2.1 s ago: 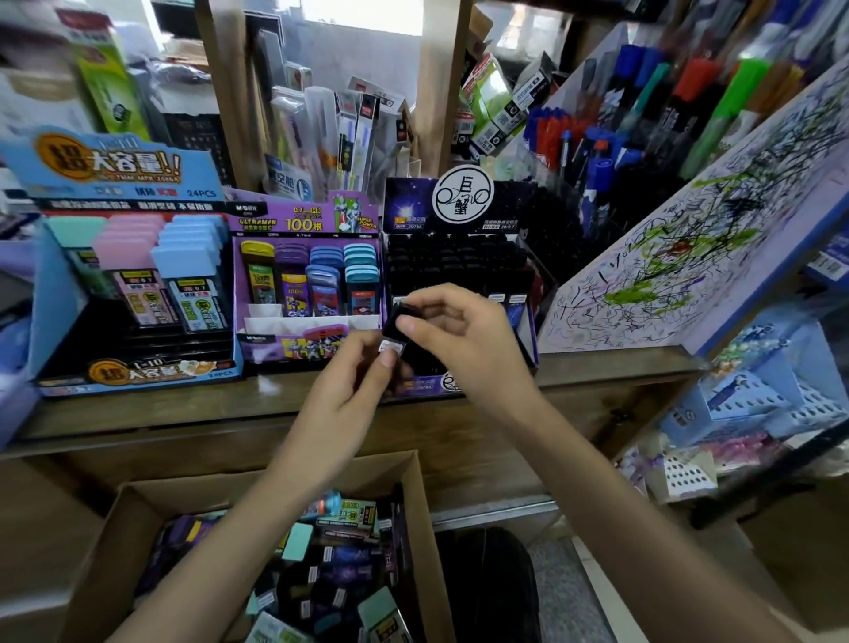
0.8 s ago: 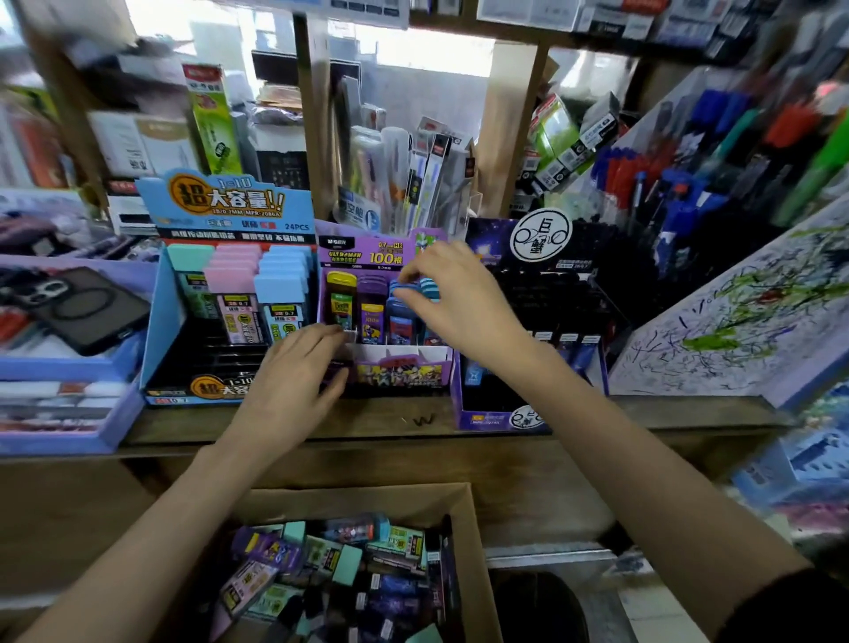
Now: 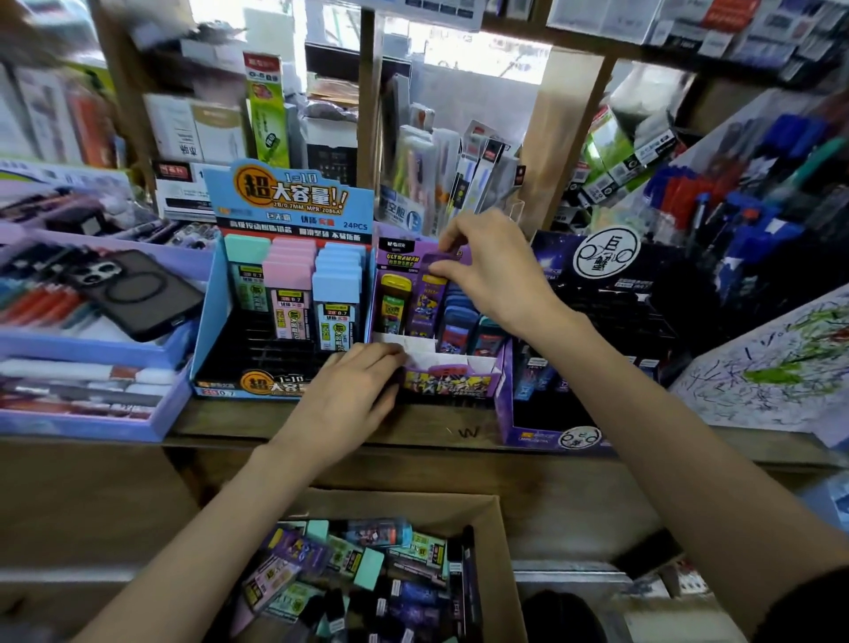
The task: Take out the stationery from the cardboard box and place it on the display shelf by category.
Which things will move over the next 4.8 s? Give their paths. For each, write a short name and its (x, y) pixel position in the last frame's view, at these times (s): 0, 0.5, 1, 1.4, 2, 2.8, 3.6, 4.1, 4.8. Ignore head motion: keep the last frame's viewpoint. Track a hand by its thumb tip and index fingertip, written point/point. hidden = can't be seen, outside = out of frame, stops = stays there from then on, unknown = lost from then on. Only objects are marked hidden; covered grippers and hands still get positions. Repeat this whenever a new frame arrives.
mint-capped wide lead case: hidden outside outside outside outside outside outside (410, 635) (449, 478)
pink-capped wide lead case: hidden hidden outside outside outside outside outside (368, 592) (369, 472)
yellow lead case: hidden hidden hidden hidden hidden hidden outside outside (356, 514)
black-capped blue and pink lead tube: hidden outside outside outside outside outside outside (336, 575) (328, 465)
left hand: (396, 385)/(407, 354) (395, 381)/(404, 351) (345, 534)/(358, 514) outside/(289, 638) outside/(293, 638) outside outside (364, 582)/(371, 598) (361, 489)/(378, 468)
right hand: (426, 265)/(438, 250) (423, 285)/(426, 275) (430, 469)/(425, 463) outside/(403, 636) outside outside (445, 616)/(446, 610) (416, 563)/(421, 569) (472, 417)/(463, 416)

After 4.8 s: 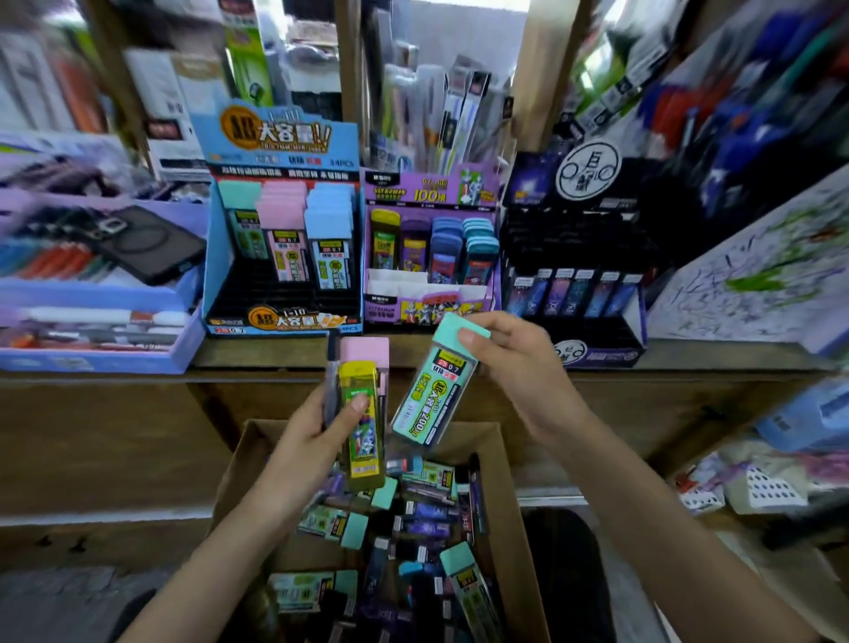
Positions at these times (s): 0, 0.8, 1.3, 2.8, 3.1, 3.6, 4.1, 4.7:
mint-capped wide lead case: (439, 379) (218, 178) (229, 221) (240, 228) stops
pink-capped wide lead case: (369, 384) (150, 317) (145, 310) (272, 239) (265, 245) (282, 252) stops
yellow lead case: (361, 422) (168, 364) (168, 357) (192, 357) (192, 359) (201, 356) (280, 350) (387, 216)
black-capped blue and pink lead tube: (332, 378) (85, 321) (83, 313) (124, 321) (125, 320) (136, 319) (235, 303) (271, 319)
left hand: (363, 399)/(378, 384) (145, 336)/(165, 326) (138, 327)/(163, 318) (174, 329)/(190, 315) (172, 332)/(190, 315) (182, 327)/(201, 312) (268, 319)/(292, 306) (264, 306)/(279, 322)
right hand: (461, 332)/(452, 332) (228, 132)/(230, 126) (225, 192)/(226, 182) (272, 211)/(277, 201) (263, 214)/(266, 203) (290, 216)/(297, 204) (278, 289)/(270, 291) (397, 177)/(396, 173)

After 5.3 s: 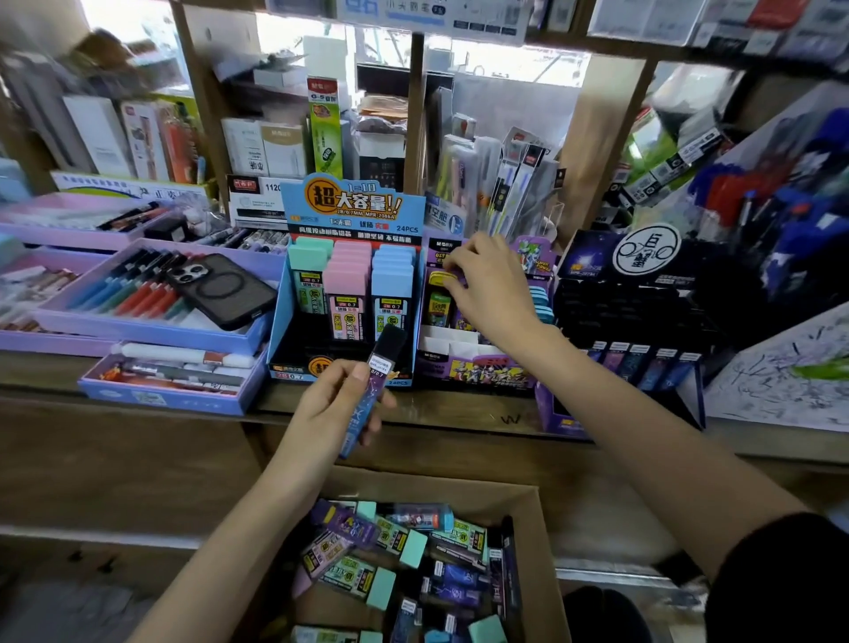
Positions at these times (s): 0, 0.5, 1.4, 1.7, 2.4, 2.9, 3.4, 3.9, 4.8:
black-capped blue and pink lead tube: (371, 390) (506, 371) (601, 363) (591, 367) stops
black lead tube with red print: hidden hidden hidden hidden hidden hidden hidden (454, 607) (454, 556)
black-capped purple lead tube: hidden hidden hidden hidden hidden hidden hidden (406, 602) (407, 516)
left hand: (367, 369)/(380, 383) (498, 371)/(506, 376) (561, 408)/(536, 379) (562, 414)/(543, 382) (387, 578)/(385, 542) outside/(425, 604) (408, 641)/(388, 605) (412, 628)/(401, 612) (401, 500)/(416, 499)
right hand: (446, 271)/(448, 260) (532, 327)/(527, 326) (617, 336)/(614, 320) (613, 334)/(608, 311) (476, 554)/(475, 530) (454, 631)/(448, 575) (449, 636)/(468, 586) (450, 632)/(457, 615) (437, 536)/(434, 524)

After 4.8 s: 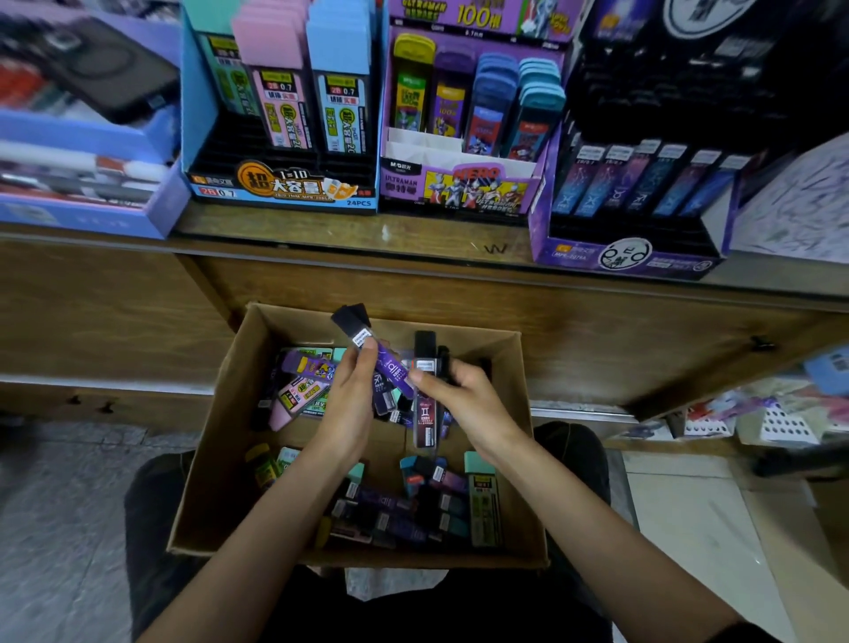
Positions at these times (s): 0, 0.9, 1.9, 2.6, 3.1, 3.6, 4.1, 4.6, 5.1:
black lead tube with red print: (426, 391) (499, 334) (689, 143) (638, 177) stops
black lead tube with red print: (381, 391) (432, 301) (545, 191) (550, 187) (607, 182) (727, 130) (684, 169) (679, 176) (669, 182)
black-capped purple lead tube: (378, 355) (400, 304) (507, 224) (510, 222) (569, 209) (541, 200) (534, 207) (526, 211) (546, 214)
left hand: (370, 340)/(388, 339) (432, 325)/(428, 313) (543, 224)/(529, 220) (546, 224)/(536, 224) (606, 212)/(596, 194) (561, 174)/(559, 199) (560, 181)/(547, 207) (551, 182)/(545, 206) (566, 183)/(568, 211)
right hand: (408, 373)/(407, 363) (528, 264)/(468, 277) (688, 113)/(717, 79) (651, 140)/(661, 144) (625, 160)/(622, 149) (751, 96)/(774, 71) (704, 140)/(717, 116) (698, 153)/(701, 127) (700, 147)/(709, 138)

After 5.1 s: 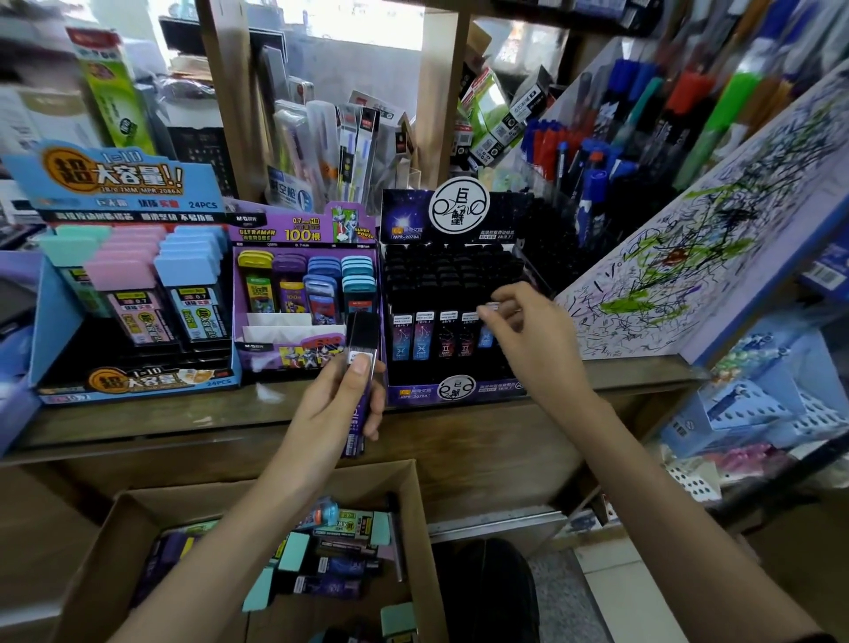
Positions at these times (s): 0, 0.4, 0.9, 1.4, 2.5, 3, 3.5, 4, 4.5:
black-capped purple lead tube: (359, 382) (369, 373) (520, 300) (499, 323) (493, 330) stops
black-capped dark teal lead tube: hidden (354, 359) (360, 382) (375, 384) (571, 288) (525, 314) (514, 328) stops
left hand: (365, 360)/(386, 371) (377, 366)/(387, 370) (368, 363)/(390, 371) (384, 368)/(405, 373) (508, 297)/(513, 264) (498, 291)/(504, 271) (490, 298)/(495, 280) (477, 329)/(478, 301) (298, 628)/(306, 598)
right hand: (480, 304)/(489, 295) (377, 345)/(372, 342) (535, 276)/(534, 263) (502, 306)/(500, 294) (590, 258)/(597, 239) (531, 288)/(530, 271) (519, 303)/(523, 278) (521, 309)/(519, 281) (392, 561)/(383, 554)

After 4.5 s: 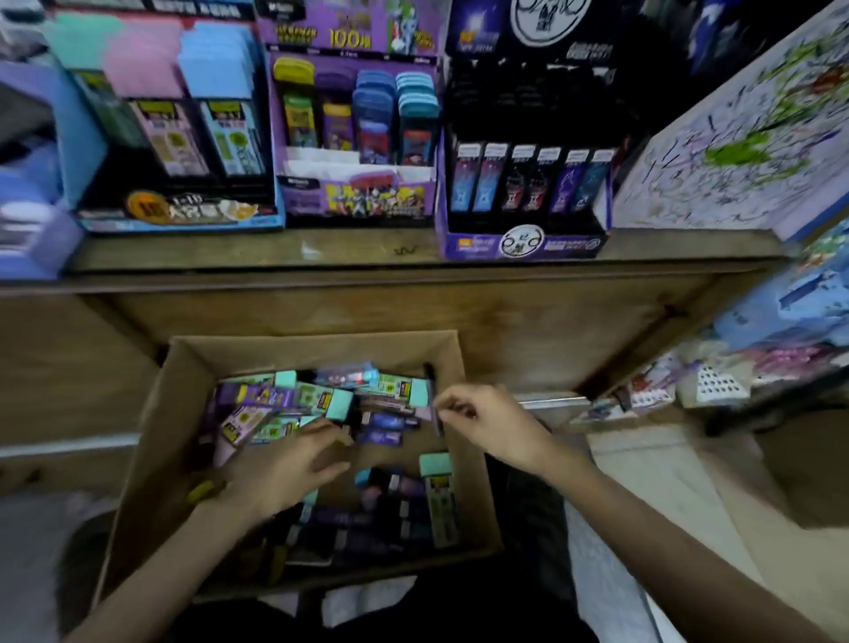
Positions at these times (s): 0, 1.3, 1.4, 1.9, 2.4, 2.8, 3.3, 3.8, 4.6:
black-capped purple lead tube: hidden (304, 480) (305, 474) (300, 457) (310, 390) (309, 297) (312, 274) (314, 269) (386, 257)
black-capped light blue lead tube: hidden (388, 502) (387, 501) (358, 437) (338, 373) (338, 268) (342, 243) (346, 238) (423, 226)
black-capped pink and blue lead tube: hidden hidden hidden (376, 423) (379, 341) (486, 222) (479, 155) (478, 170) (495, 151)
left hand: (350, 460)/(356, 439) (300, 477)/(300, 462) (294, 462)/(295, 452) (316, 423)/(319, 430) (349, 380)/(344, 353) (351, 282)/(344, 258) (356, 255)/(348, 224) (360, 252)/(350, 221) (439, 240)/(427, 206)
right hand: (439, 411)/(429, 406) (396, 512)/(396, 484) (393, 515)/(395, 490) (351, 421)/(353, 415) (348, 329)/(347, 335) (484, 181)/(468, 191) (487, 126)/(488, 87) (488, 136)/(487, 111) (462, 186)/(448, 202)

